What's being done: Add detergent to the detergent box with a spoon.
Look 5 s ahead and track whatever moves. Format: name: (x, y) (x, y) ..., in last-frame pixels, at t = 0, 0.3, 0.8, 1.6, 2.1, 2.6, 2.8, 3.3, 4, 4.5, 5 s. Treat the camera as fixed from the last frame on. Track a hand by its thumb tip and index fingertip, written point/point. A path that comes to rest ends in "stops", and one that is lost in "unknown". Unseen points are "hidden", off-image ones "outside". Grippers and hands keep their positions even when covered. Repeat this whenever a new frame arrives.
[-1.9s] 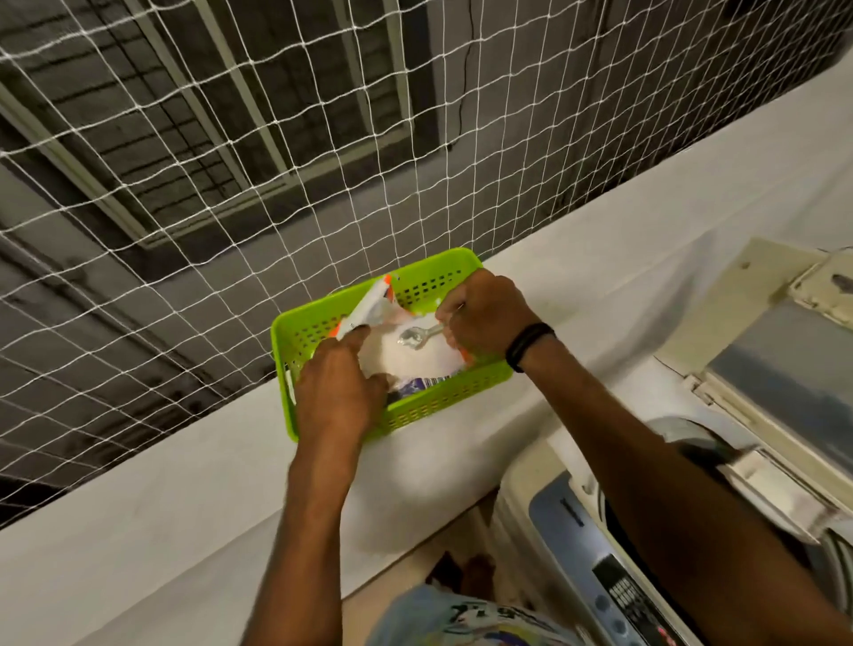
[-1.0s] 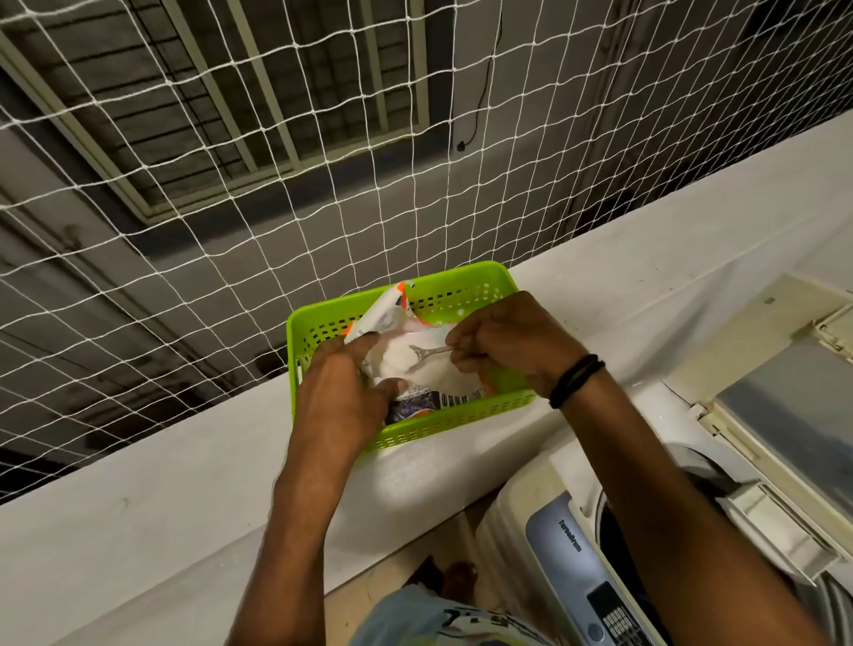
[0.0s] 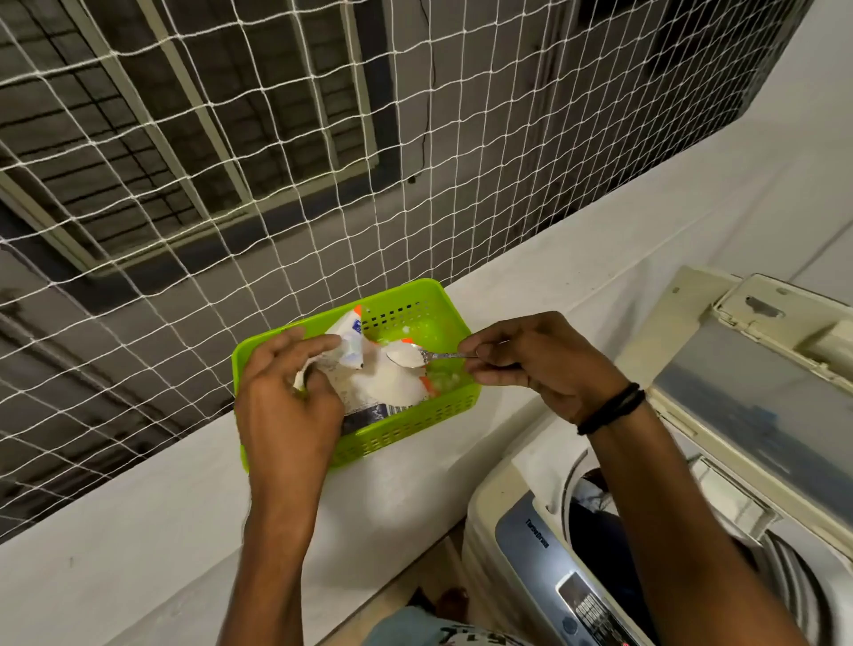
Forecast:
metal spoon: (440, 356) (516, 360) (730, 440) (758, 512) (757, 512) (770, 512) (758, 479) (570, 358) (386, 353) (376, 385) (374, 375)
white and orange detergent bag: (371, 377) (375, 376) (375, 376) (375, 376) (375, 376) (375, 376) (375, 376) (375, 376) (346, 375) stops
left hand: (310, 375)/(335, 336) (382, 353)/(408, 317) (614, 379)/(645, 358) (691, 491)/(705, 479) (687, 493)/(705, 474) (692, 469)/(695, 448) (691, 434)/(696, 414) (491, 341)/(506, 335) (325, 406)/(320, 360) (324, 410)/(333, 393) (324, 411)/(331, 396)
right hand: (486, 354)/(471, 351) (557, 363)/(542, 359) (777, 481)/(761, 465) (769, 539)/(759, 523) (766, 561)/(761, 521) (778, 536)/(773, 529) (767, 503)/(761, 494) (610, 386)/(596, 372) (400, 337)/(397, 339) (394, 373)/(396, 380) (401, 363)/(388, 370)

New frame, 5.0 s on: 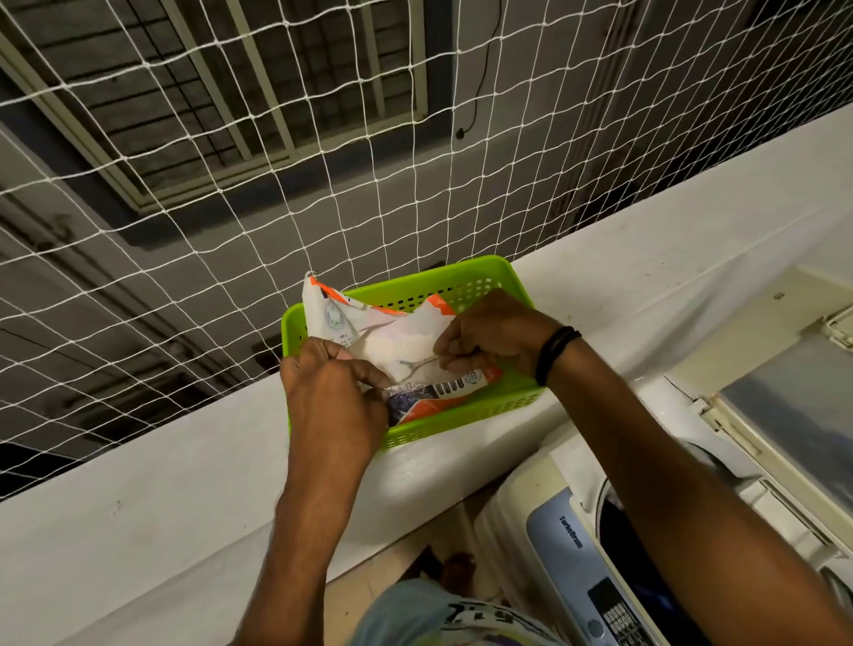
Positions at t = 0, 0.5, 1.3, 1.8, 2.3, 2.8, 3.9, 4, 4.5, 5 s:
metal spoon: (429, 360) (442, 334) (544, 343) (698, 383) outside (822, 552) (803, 551) (807, 551) (826, 555) (804, 493)
white and orange detergent bag: (393, 349) (402, 349) (420, 352) stops
left hand: (374, 393)/(383, 377) (378, 394)/(385, 370) (452, 347)/(441, 315) (623, 352)/(626, 323) (747, 442)/(757, 430) (742, 495)/(743, 502) (740, 508)/(732, 509) (740, 507)/(734, 510) (743, 511)/(751, 514) (752, 441)/(770, 444)
right hand: (459, 349)/(445, 356) (484, 332)/(466, 333) (599, 354)/(576, 341) (776, 429)/(746, 405) outside (831, 581)/(828, 562) (817, 593)/(815, 559) (817, 595)/(817, 562) (847, 593)/(842, 571) (818, 526)/(816, 510)

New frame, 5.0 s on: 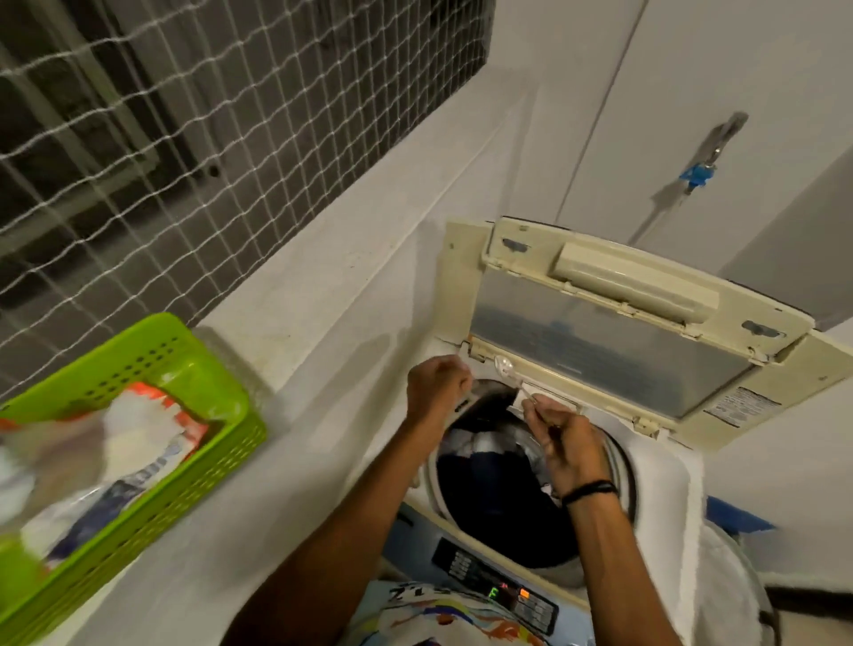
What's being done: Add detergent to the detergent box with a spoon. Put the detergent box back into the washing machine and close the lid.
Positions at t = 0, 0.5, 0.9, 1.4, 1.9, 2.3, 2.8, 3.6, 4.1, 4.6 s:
metal spoon: (521, 386) (242, 362) (104, 449) (125, 441) (143, 421) (143, 421) (143, 421) hidden hidden hidden
left hand: (464, 371)/(469, 369) (38, 399)/(23, 377) outside outside outside (285, 360)/(291, 342) (495, 403)/(497, 404) (525, 409)/(531, 406) (525, 401)/(528, 403) (529, 398)/(531, 398)
right hand: (533, 407)/(530, 395) (296, 369)/(276, 360) (110, 428)/(131, 432) (134, 411)/(140, 413) (183, 363)/(173, 386) (408, 329)/(392, 331) (548, 412)/(544, 423) (556, 420)/(564, 419) (559, 409)/(565, 422) (561, 408)/(565, 405)

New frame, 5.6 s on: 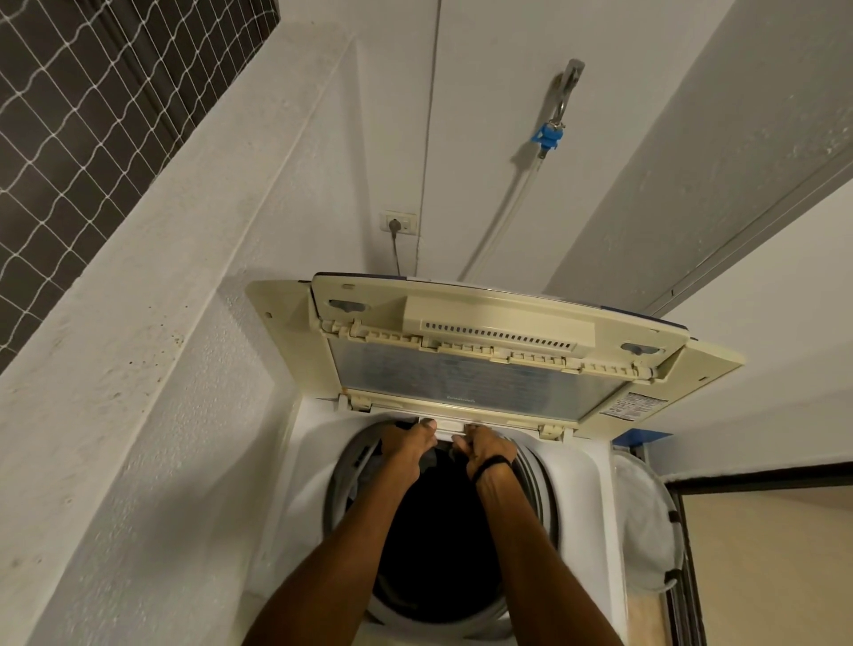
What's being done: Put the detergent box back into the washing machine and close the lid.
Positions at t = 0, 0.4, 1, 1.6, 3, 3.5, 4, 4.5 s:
left hand: (438, 422)/(419, 434) (437, 425)/(431, 433) (438, 424)/(428, 431) (436, 425)/(432, 427) (436, 423)/(430, 420) (436, 425)/(428, 422) (411, 406)/(400, 406) (466, 294)/(439, 271)

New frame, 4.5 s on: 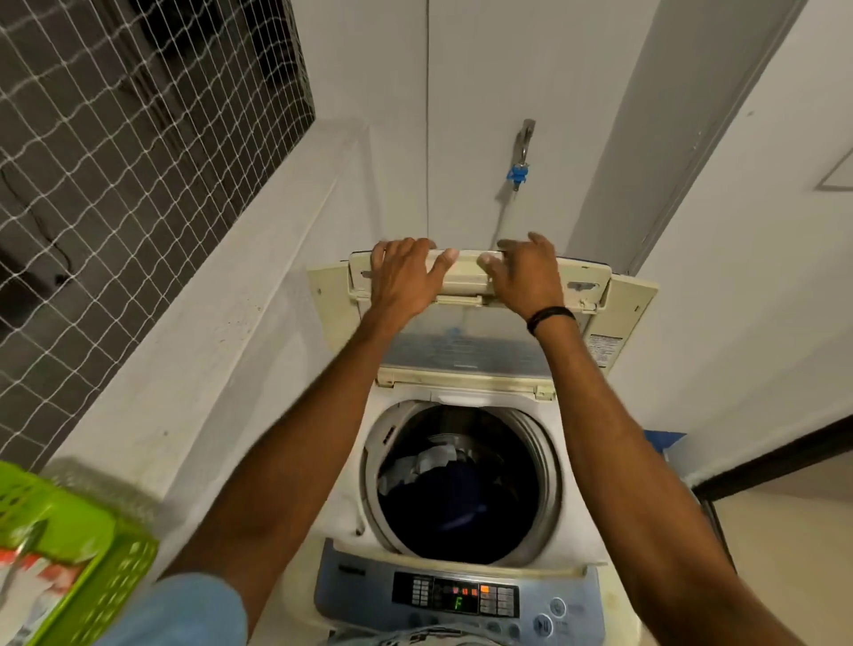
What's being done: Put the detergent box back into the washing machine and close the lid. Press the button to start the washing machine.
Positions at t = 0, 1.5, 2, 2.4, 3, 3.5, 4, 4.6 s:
folding washing machine lid: (473, 320) (461, 458) stops
left hand: (450, 248)/(433, 244) (442, 558)/(424, 548) (436, 633)/(400, 557) outside/(378, 574) (436, 642)/(382, 569) stops
right hand: (487, 249)/(498, 247) (488, 569)/(480, 566) outside/(525, 635) outside/(523, 636) outside/(518, 623) outside/(524, 631) outside/(561, 638) outside/(554, 629)

